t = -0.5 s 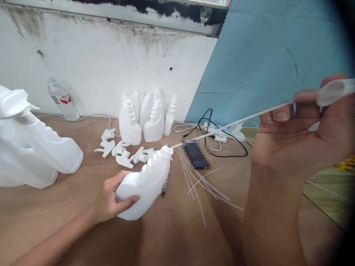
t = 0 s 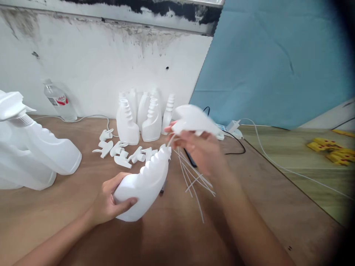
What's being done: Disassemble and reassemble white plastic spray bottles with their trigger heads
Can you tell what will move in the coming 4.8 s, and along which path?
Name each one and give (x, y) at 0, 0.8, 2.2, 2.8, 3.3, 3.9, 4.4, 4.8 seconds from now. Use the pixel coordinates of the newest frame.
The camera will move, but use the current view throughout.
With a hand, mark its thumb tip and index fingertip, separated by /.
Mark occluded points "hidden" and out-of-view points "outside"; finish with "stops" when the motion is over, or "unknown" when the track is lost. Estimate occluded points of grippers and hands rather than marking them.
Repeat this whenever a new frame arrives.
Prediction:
white plastic spray bottle body: (142, 186) (142, 190) (142, 195) (141, 195) (142, 195) (140, 198) stops
white trigger head with dip tube: (192, 121) (171, 140) (165, 138) (166, 139) (167, 141) (163, 135) (162, 133) (163, 137)
left hand: (136, 196)/(136, 180) (138, 195)/(138, 182) (136, 196)/(139, 182) (136, 197)/(138, 183) (138, 196)/(139, 183) (130, 198)/(137, 187) (128, 199)/(137, 186) (131, 200)/(138, 187)
right hand: (183, 131)/(178, 123) (154, 151)/(150, 153) (155, 147)/(146, 153) (156, 146)/(149, 149) (151, 148)/(147, 154) (175, 155)/(143, 141) (162, 156)/(141, 135) (153, 153)/(148, 153)

